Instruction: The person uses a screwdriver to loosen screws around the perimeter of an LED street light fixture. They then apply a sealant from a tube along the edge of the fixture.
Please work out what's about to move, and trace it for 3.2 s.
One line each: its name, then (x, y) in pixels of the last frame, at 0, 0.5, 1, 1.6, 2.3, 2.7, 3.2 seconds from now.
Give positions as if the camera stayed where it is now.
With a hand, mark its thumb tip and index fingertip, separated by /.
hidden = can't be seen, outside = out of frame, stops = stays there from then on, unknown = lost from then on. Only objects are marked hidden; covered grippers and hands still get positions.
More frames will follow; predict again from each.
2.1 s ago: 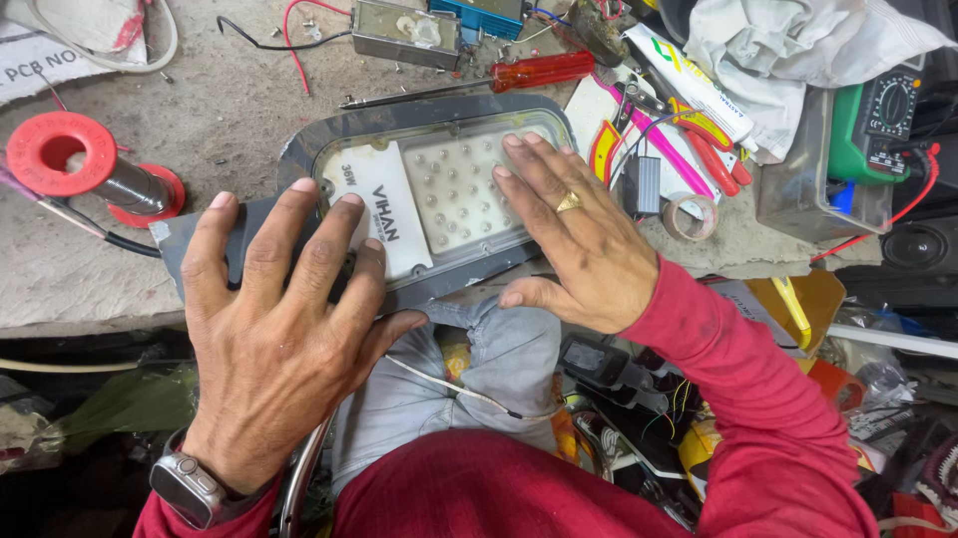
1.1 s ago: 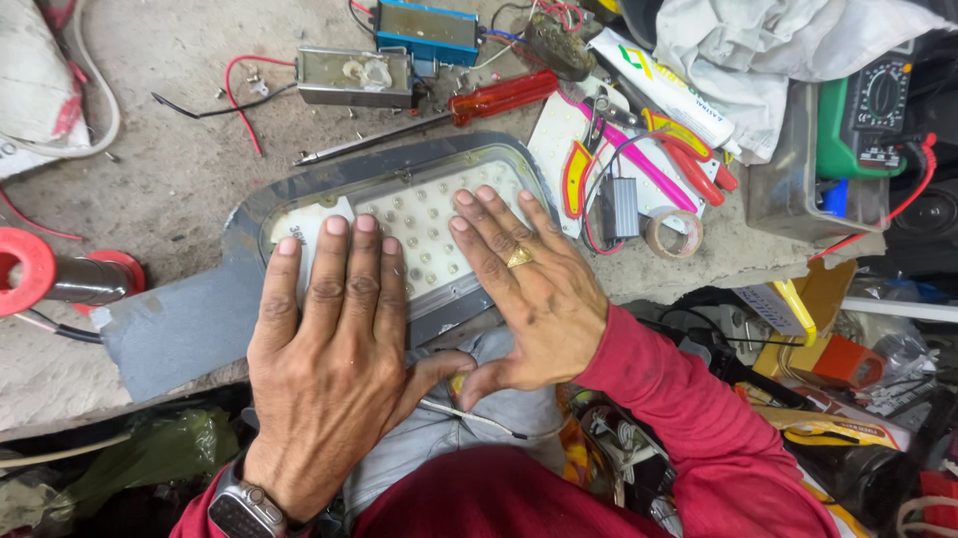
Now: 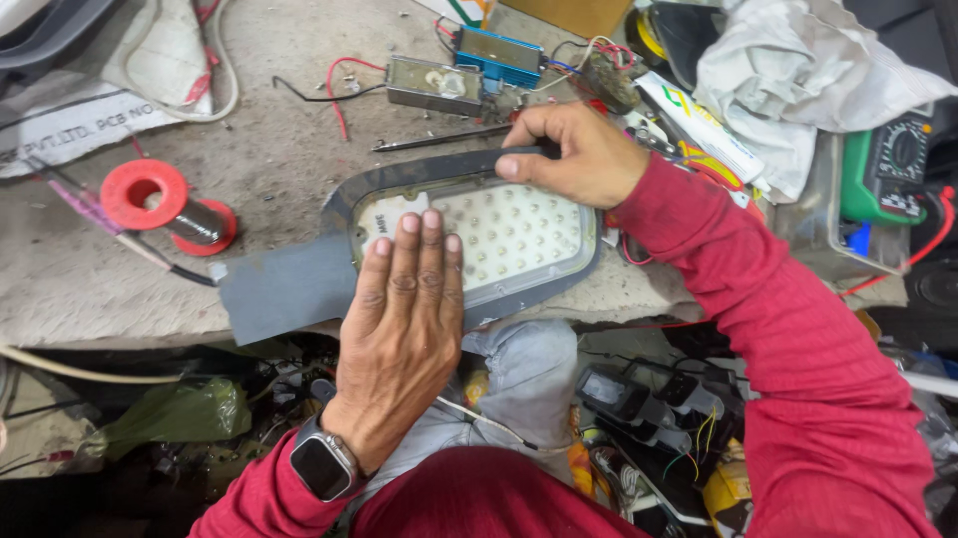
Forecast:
grey LED street light fixture: (437, 250) (427, 245) (420, 250) (411, 246) stops
left hand: (444, 297)/(444, 232) (487, 310)/(438, 228) (448, 278)/(459, 217) (445, 284)/(447, 224) (438, 309)/(430, 229) (435, 286)/(425, 213) (461, 275)/(459, 212)
right hand: (500, 167)/(504, 163) (492, 171)/(499, 175) (497, 178)/(498, 179) (556, 247)/(532, 158) (419, 88)/(420, 71) (293, 93)/(297, 77) unknown

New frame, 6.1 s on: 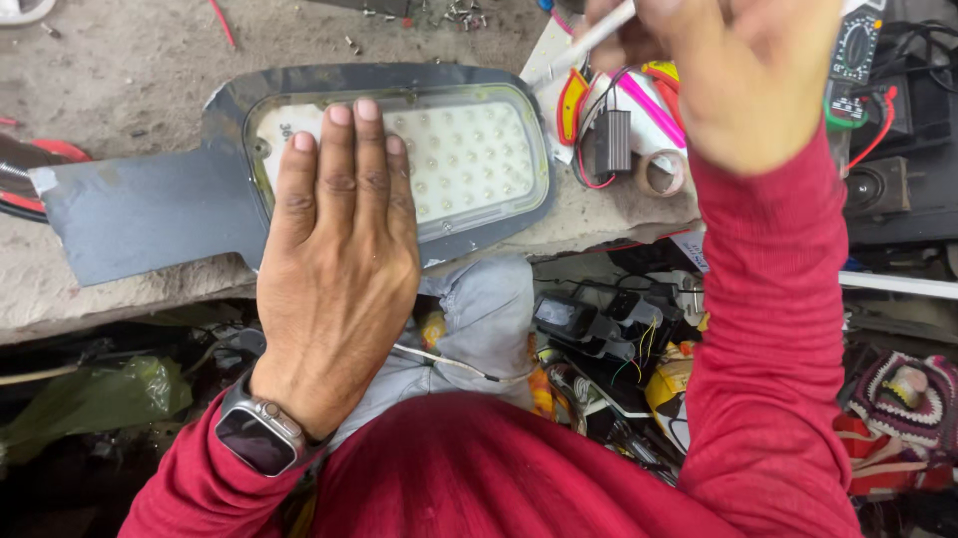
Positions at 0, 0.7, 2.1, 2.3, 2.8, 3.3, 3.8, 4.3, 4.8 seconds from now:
grey LED street light fixture: (337, 172) (337, 172) (337, 172) (337, 172) (337, 172) (337, 172) (337, 172) (326, 243) (406, 173)
red-handled screwdriver: hidden (634, 108) (626, 172) (624, 171) (626, 168) (624, 166) (626, 177) (666, 197) (667, 271)
left hand: (383, 215)/(379, 140) (385, 222)/(374, 144) (386, 230)/(370, 145) (387, 223)/(369, 141) (390, 221)/(370, 142) (394, 220)/(376, 142) (398, 220)/(380, 141) (395, 273)/(393, 202) (490, 322)/(455, 252)

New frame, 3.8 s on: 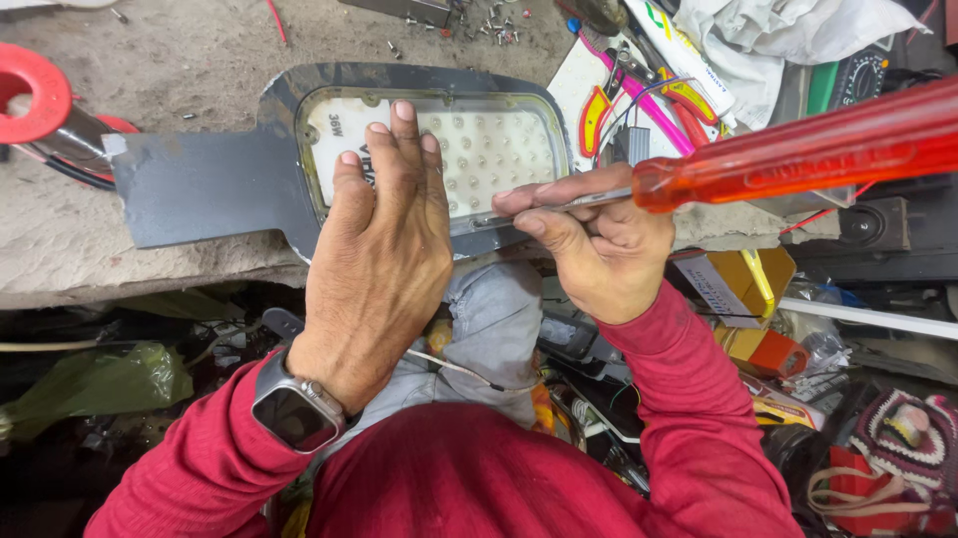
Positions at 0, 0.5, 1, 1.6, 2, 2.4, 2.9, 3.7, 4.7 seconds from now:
grey LED street light fixture: (374, 169) (369, 220) (461, 150) (376, 119) (356, 134) (334, 123) (295, 151) (327, 146) (327, 146)
red-handled screwdriver: (666, 182) (719, 174) (705, 248) (628, 241) (566, 265) (523, 285) (551, 307) (726, 242) (746, 263)
red spool of solder wire: (55, 123) (55, 123) (55, 123) (55, 123) outside outside outside outside outside
left hand: (428, 211)/(419, 132) (424, 261)/(430, 191) (521, 315)/(495, 241) (364, 172)/(403, 97) (160, 128)/outside outside outside (417, 290)/(409, 276) (476, 308)/(448, 214)
right hand: (537, 204)/(554, 183) (645, 233)/(655, 201) (609, 249)/(646, 218) (566, 223)/(586, 213) (538, 244)/(550, 235) (510, 255)/(515, 245) (517, 289)/(523, 258) (633, 252)/(634, 235) (624, 252)/(638, 236)

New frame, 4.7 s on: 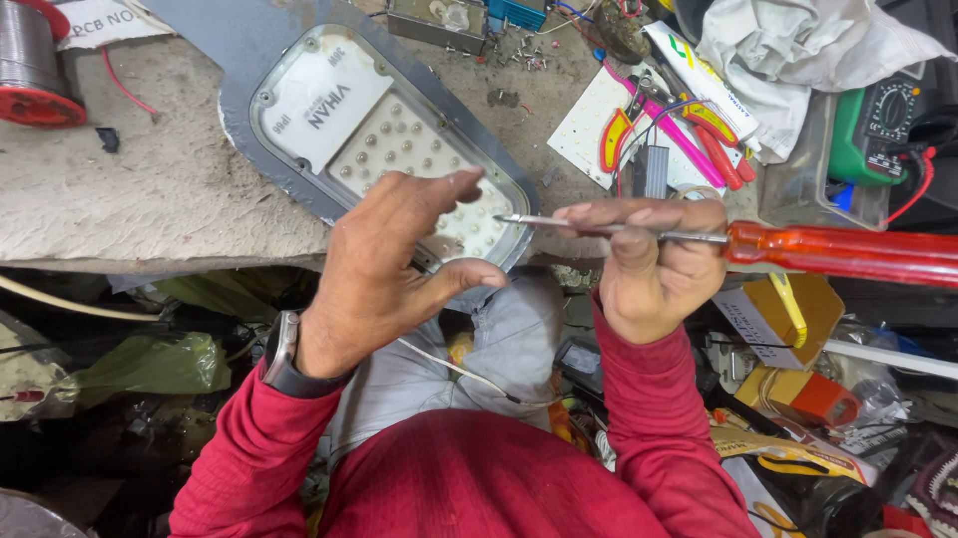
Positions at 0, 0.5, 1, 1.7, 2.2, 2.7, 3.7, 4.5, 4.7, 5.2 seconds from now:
red-handled screwdriver: (748, 244) (748, 205) (700, 228) (648, 42) (501, 66) (521, 143) (508, 164) (730, 107) (716, 117) (685, 167)
left hand: (489, 277)/(468, 187) (463, 244)/(463, 206) (259, 334)/(296, 348) (204, 190)/(230, 206) (343, 197)/(337, 198) (515, 277)/(495, 190) (503, 309)/(494, 189) (504, 314)/(503, 185) stops
right hand: (628, 230)/(646, 219) (669, 192)/(678, 180) (780, 252)/(730, 225) (610, 96)/(620, 79) (520, 105)/(536, 101) (539, 176)/(538, 166) (524, 194)/(521, 176) (631, 142)/(666, 123) (619, 146)/(651, 131) (597, 178)/(621, 161)

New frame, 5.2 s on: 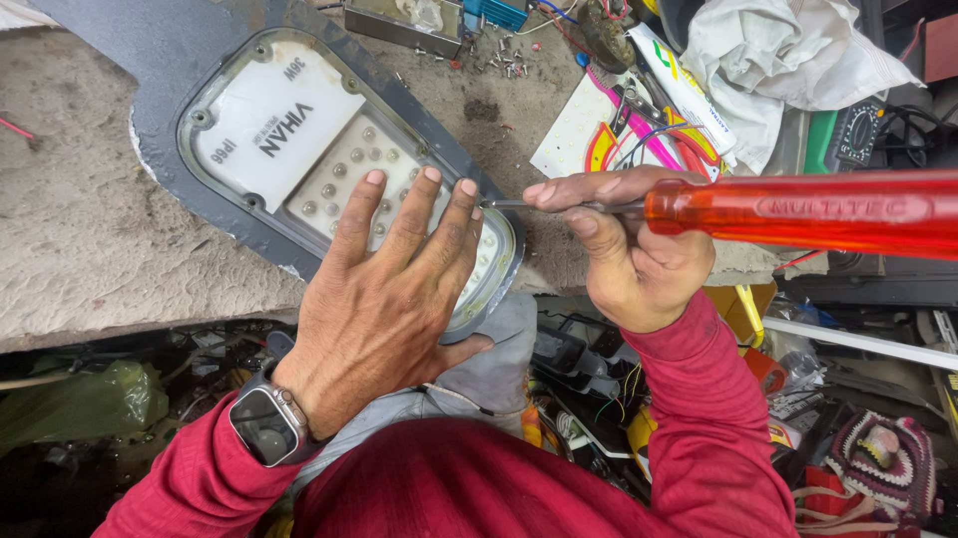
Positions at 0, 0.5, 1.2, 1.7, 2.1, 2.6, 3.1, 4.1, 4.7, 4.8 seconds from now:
red-handled screwdriver: (681, 208) (643, 193) (660, 179) (660, 193) (655, 196) (665, 180) outside (518, 155) (500, 153) (510, 146)
left hand: (478, 350)/(470, 212) (477, 350)/(471, 213) (480, 347)/(468, 211) (480, 343)/(470, 214) (480, 340)/(467, 212) (479, 342)/(468, 215) (500, 335)/(456, 195) (503, 314)/(471, 180) (505, 320)/(494, 197) (503, 324)/(495, 201)
right hand: (583, 212)/(610, 195) (544, 210)/(559, 182) (550, 215)/(552, 172) (535, 202)/(558, 183) (529, 205)/(550, 183) (526, 196)/(541, 177) (515, 80)/(515, 64) (528, 228)/(521, 216) (520, 228)/(518, 209) (535, 219)/(528, 198)

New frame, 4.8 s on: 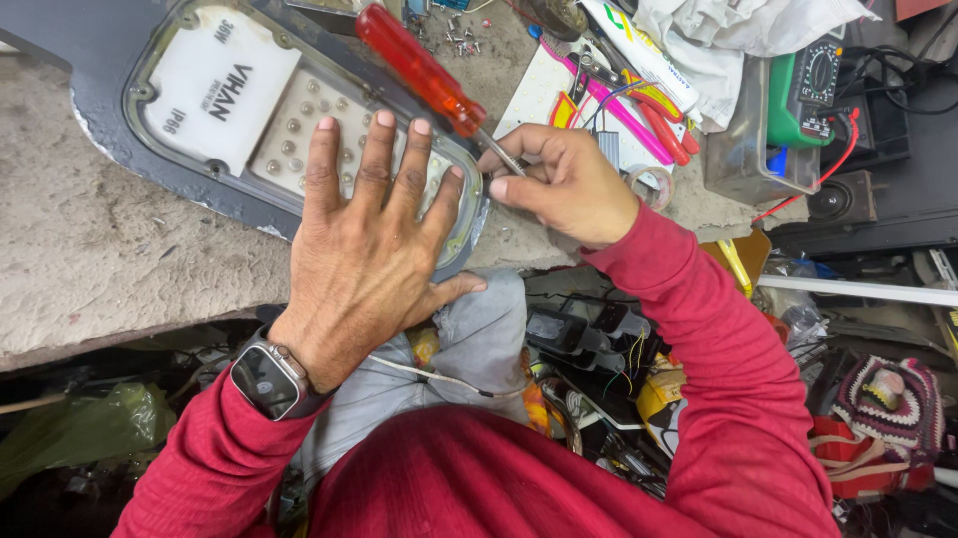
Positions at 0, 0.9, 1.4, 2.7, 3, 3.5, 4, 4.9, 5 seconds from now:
grey LED street light fixture: (260, 115) (260, 115) (260, 115) (260, 115) (260, 115) (261, 132) (223, 117) (246, 109) (246, 109)
red-handled screwdriver: (464, 117) (674, 118) (628, 134) (640, 146) (670, 69) (438, 0) outside (448, 148) (446, 155)
left hand: (476, 290)/(454, 170) (482, 303)/(464, 182) (482, 308)/(459, 183) (480, 306)/(464, 185) (481, 303)/(460, 177) (408, 301)/(412, 190) (403, 273)/(386, 193) (418, 255)/(400, 183) (420, 256)/(399, 185)
right hand: (496, 185)/(489, 167) (560, 156)/(590, 144) (524, 177)/(526, 163) (528, 178)/(538, 159) (573, 143)/(569, 106) (456, 62)/(462, 56) (466, 21)/(486, 11) (464, 216)/(464, 201) (463, 220)/(462, 205)

